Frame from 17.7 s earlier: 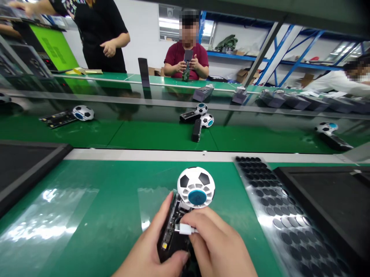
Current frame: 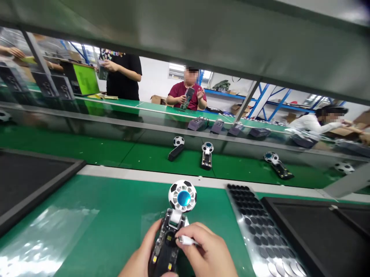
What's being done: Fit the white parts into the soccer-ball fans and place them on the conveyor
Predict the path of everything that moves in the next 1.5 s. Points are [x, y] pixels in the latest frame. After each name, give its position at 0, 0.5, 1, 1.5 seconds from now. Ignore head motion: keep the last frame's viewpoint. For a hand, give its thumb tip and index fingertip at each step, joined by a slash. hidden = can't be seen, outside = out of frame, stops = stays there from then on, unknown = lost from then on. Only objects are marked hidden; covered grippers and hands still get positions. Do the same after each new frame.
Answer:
white USB plug: [186, 240] [180, 246] [174, 248] [175, 248]
right hand: [185, 240]/[176, 241] [185, 244]/[171, 244] stops

